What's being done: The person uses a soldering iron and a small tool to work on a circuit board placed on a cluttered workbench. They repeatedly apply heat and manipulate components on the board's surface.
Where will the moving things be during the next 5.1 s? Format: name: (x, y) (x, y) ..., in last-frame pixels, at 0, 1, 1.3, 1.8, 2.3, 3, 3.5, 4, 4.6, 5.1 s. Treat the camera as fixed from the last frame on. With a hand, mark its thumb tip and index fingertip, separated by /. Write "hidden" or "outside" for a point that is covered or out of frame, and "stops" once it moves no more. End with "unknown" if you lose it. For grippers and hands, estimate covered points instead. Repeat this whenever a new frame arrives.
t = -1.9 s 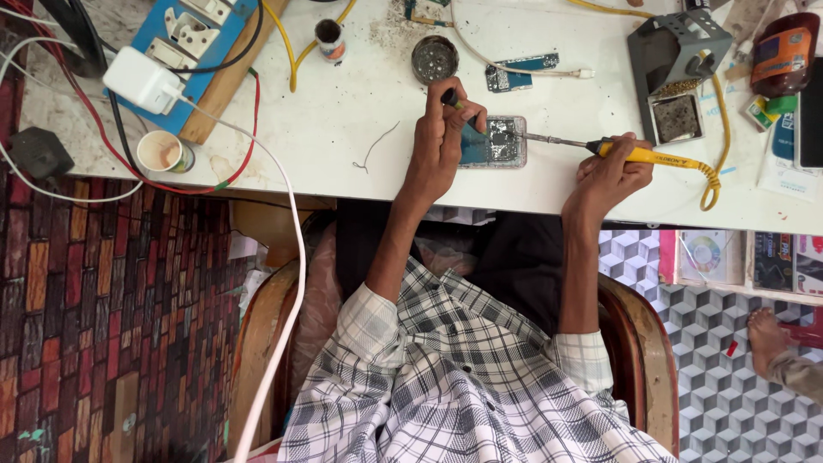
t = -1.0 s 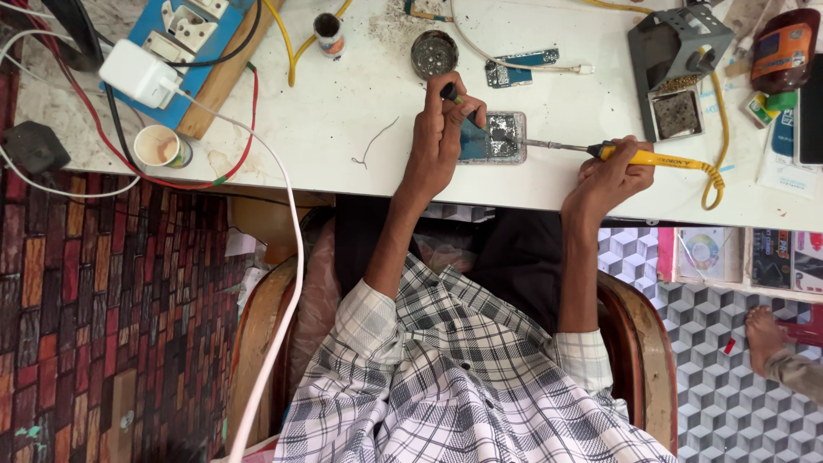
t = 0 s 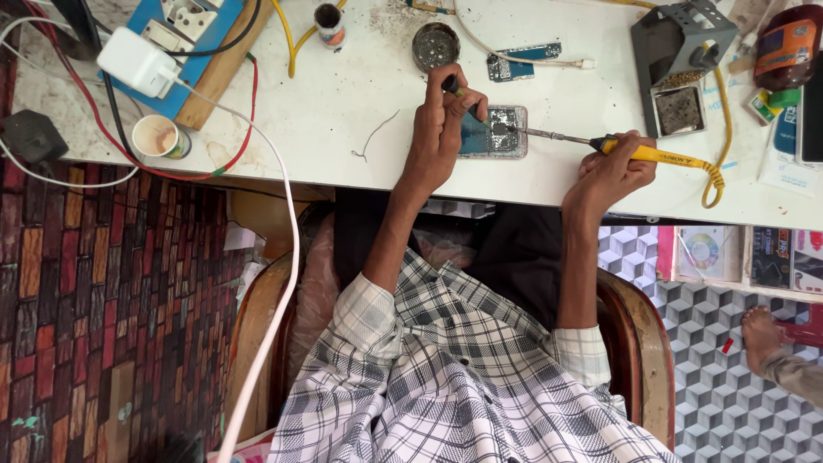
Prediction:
left hand: (469, 93)/(468, 81) (470, 94)/(469, 83) (471, 93)/(468, 82) (468, 93)/(468, 81) (463, 94)/(466, 79) (460, 89)/(471, 71) (460, 89)/(471, 71) (460, 86)/(473, 63) (459, 81)/(466, 54) (467, 84)/(471, 60)

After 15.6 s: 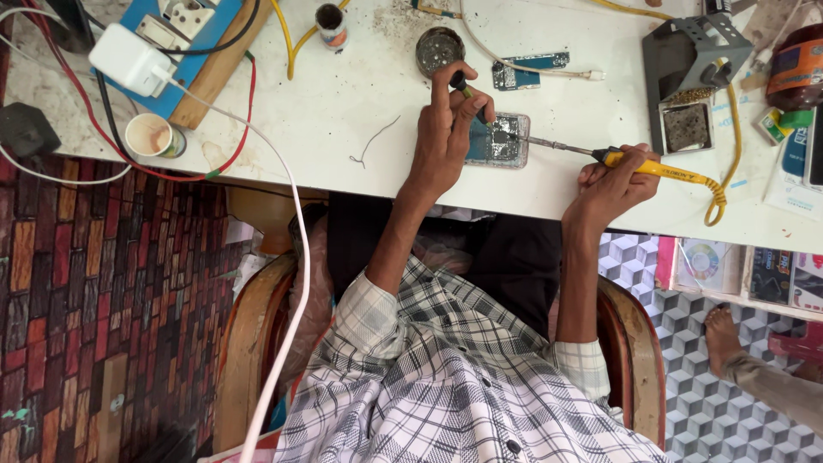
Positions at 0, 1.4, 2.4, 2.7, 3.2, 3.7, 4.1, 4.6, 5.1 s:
right hand: (650, 149)/(623, 159) (642, 145)/(620, 169) (633, 151)/(619, 182) (634, 150)/(618, 178) (630, 150)/(608, 174) (634, 150)/(609, 173) (647, 152)/(617, 166) (647, 139)/(617, 152) (644, 142)/(617, 156)

